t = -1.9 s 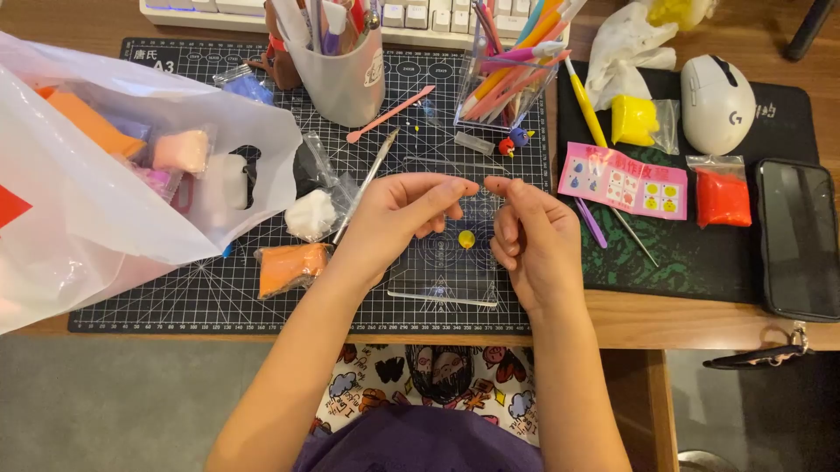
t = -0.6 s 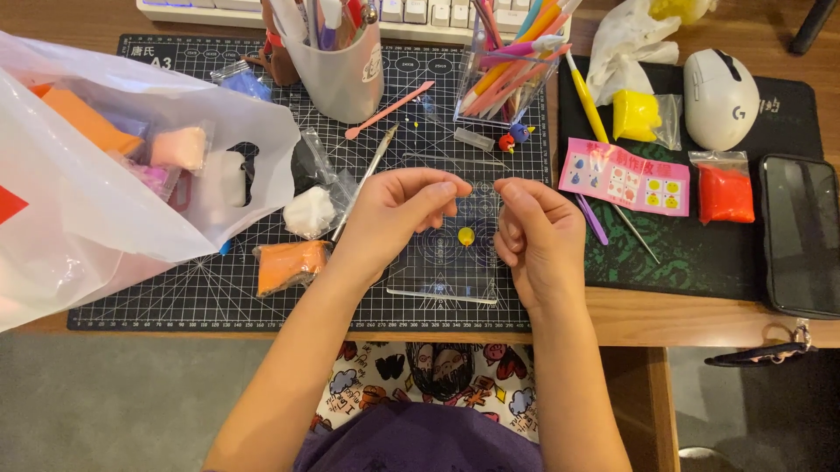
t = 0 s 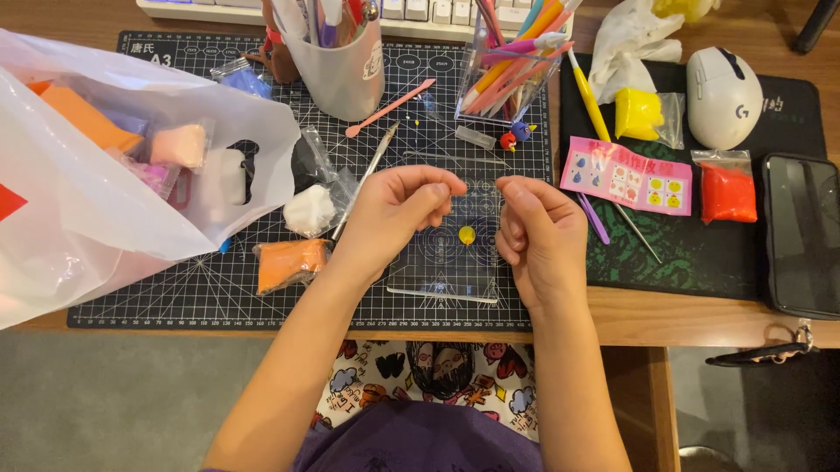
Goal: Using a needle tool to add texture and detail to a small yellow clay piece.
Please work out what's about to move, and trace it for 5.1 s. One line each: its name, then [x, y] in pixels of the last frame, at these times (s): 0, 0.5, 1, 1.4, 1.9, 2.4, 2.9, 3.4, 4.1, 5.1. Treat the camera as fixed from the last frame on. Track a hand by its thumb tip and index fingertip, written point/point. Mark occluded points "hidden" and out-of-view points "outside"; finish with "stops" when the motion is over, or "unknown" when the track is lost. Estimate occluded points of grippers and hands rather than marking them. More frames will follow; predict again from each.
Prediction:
left hand: [445, 191]/[462, 189] [444, 181]/[467, 177] [428, 178]/[446, 179] [444, 172]/[460, 176] [431, 158]/[451, 187] [426, 154]/[453, 191] [441, 169]/[463, 183] [447, 174]/[467, 188] [441, 166]/[466, 173] [463, 192]/[466, 174]

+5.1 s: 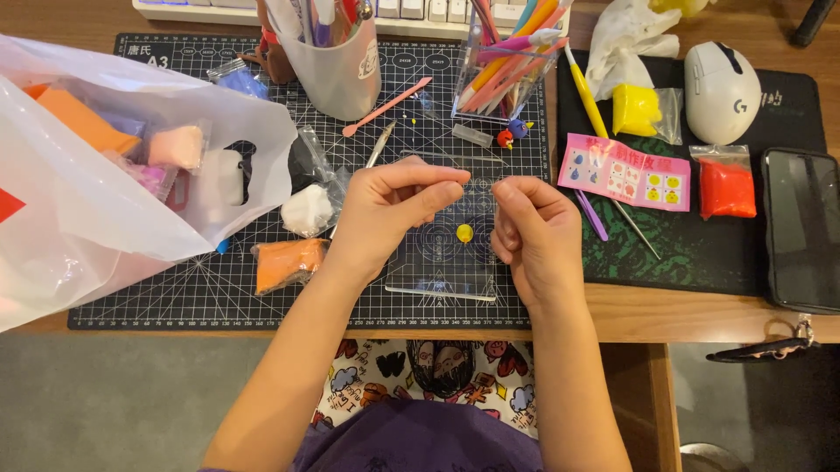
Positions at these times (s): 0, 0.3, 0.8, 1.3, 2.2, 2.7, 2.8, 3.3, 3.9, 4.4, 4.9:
left hand: [460, 190]/[463, 172] [462, 190]/[463, 174] [447, 175]/[458, 172] [459, 188]/[466, 184] [468, 188]/[467, 184] [475, 153]/[486, 164] [477, 151]/[485, 161] [474, 163]/[481, 162] [472, 196]/[483, 184] [464, 200]/[495, 188] [467, 225]/[471, 207]
right hand: [498, 186]/[495, 190] [497, 185]/[493, 187] [502, 181]/[499, 185] [513, 180]/[503, 180] [502, 182]/[499, 181] [504, 159]/[497, 154] [511, 147]/[504, 138] [515, 160]/[507, 162] [505, 190]/[486, 190] [550, 194]/[502, 192] [526, 214]/[505, 211]

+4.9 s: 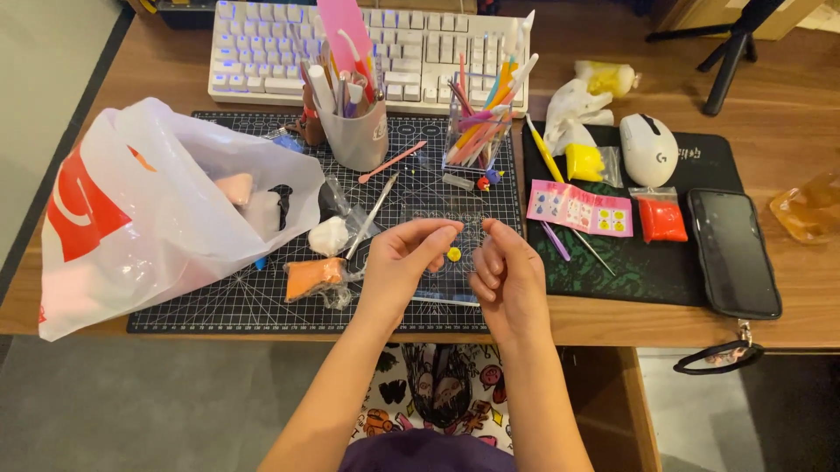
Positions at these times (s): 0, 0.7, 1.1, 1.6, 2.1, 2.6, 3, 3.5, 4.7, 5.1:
small yellow clay piece: [454, 254] [454, 254] [454, 254] [454, 254] [454, 254] [460, 250] [511, 196] [505, 199] [498, 198] [497, 201]
left hand: [452, 232]/[456, 221] [445, 232]/[449, 227] [445, 231]/[449, 227] [439, 238]/[456, 228] [438, 268]/[459, 221] [456, 252]/[460, 211] [505, 186]/[499, 111] [498, 183]/[489, 113] [491, 188]/[485, 114] [490, 192]/[486, 117]
right hand: [496, 224]/[481, 224] [492, 234]/[484, 232] [497, 230]/[483, 229] [500, 235]/[480, 226] [497, 250]/[488, 227] [499, 249]/[489, 225] [534, 240]/[552, 183] [510, 231]/[528, 190] [528, 237]/[530, 198] [530, 244]/[532, 206]

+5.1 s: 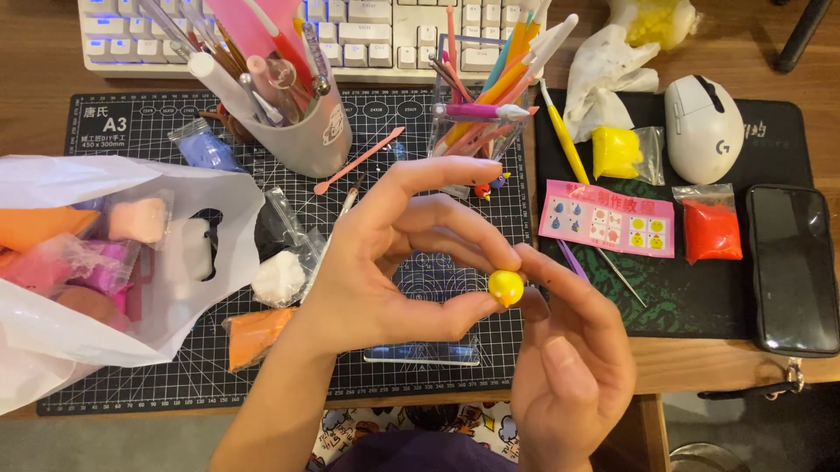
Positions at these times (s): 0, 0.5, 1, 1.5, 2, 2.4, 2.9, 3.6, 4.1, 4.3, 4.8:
small yellow clay piece: [505, 287] [508, 294] [516, 323] [511, 321] [463, 281] [452, 282] [445, 285] stops
left hand: [498, 306]/[492, 173] [499, 312]/[498, 182] [503, 341]/[531, 229] [502, 337]/[531, 227] [456, 293]/[479, 228] [446, 294]/[459, 243] [473, 367]/[484, 354] [452, 387]/[468, 372] [402, 372]/[412, 369] [305, 388]/[328, 411] [278, 411]/[295, 402]
right hand: [553, 345]/[555, 273] [565, 343]/[569, 274] [538, 333]/[560, 234] [528, 327]/[556, 236] [585, 316]/[559, 260] [560, 329]/[525, 285] [539, 358]/[509, 326] [518, 385]/[497, 360] [510, 353]/[485, 338] [445, 292]/[418, 284] [388, 244]/[388, 237]

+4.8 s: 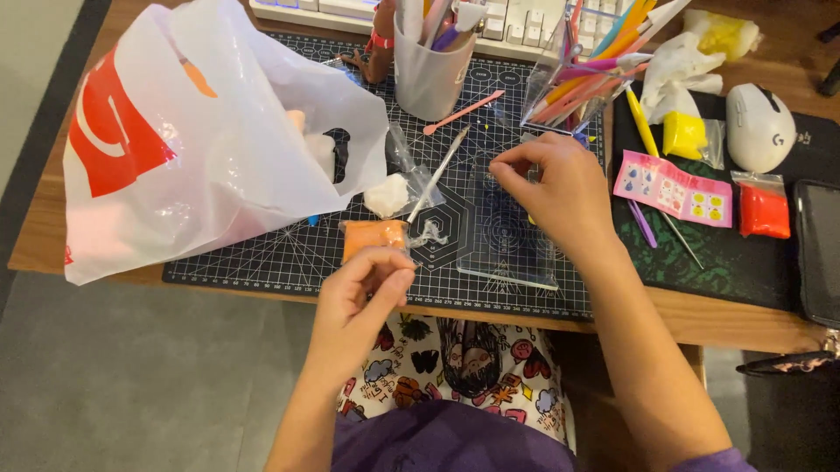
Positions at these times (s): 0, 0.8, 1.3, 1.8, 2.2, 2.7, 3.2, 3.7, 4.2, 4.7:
left hand: [406, 274]/[418, 272] [446, 233]/[456, 230] [617, 115]/[612, 108] [610, 122]/[599, 125] [588, 101]/[595, 114] [560, 84]/[571, 99] [508, 117]/[503, 114] [500, 106]/[505, 112] stops
right hand: [497, 166]/[497, 162] [513, 162]/[507, 168] [606, 132]/[598, 141] [608, 123]/[606, 134] [622, 119]/[613, 115] [589, 125]/[569, 154] [509, 164]/[514, 165] [498, 160]/[495, 165] [502, 155]/[499, 155] [515, 150]/[503, 149]

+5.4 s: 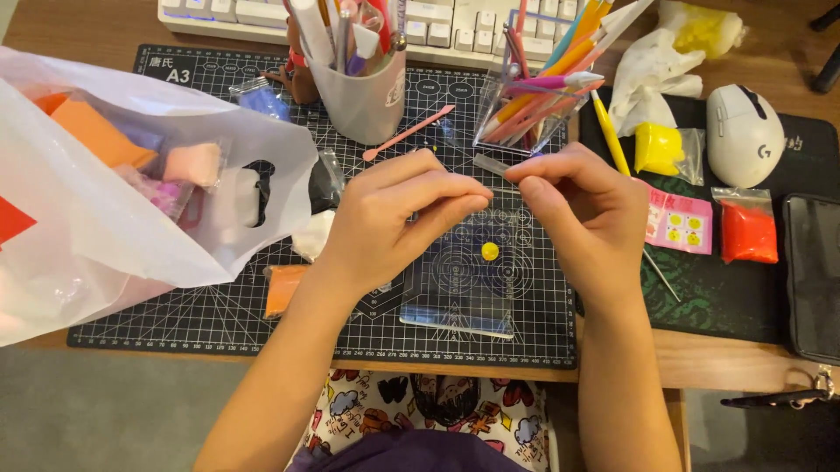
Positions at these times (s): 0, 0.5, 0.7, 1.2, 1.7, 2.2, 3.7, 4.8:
left hand: [476, 203]/[486, 190] [455, 190]/[457, 204] [466, 193]/[466, 202] [486, 208]/[490, 196] [489, 211]/[492, 198] [491, 214]/[503, 220] [615, 367]/[625, 373] [591, 405]/[603, 391]
right hand: [525, 177]/[512, 175] [530, 179]/[512, 181] [516, 193]/[505, 189] [506, 203]/[506, 195] [531, 192]/[521, 188] [590, 212]/[573, 200] [622, 378]/[630, 348] [663, 387]/[670, 389]

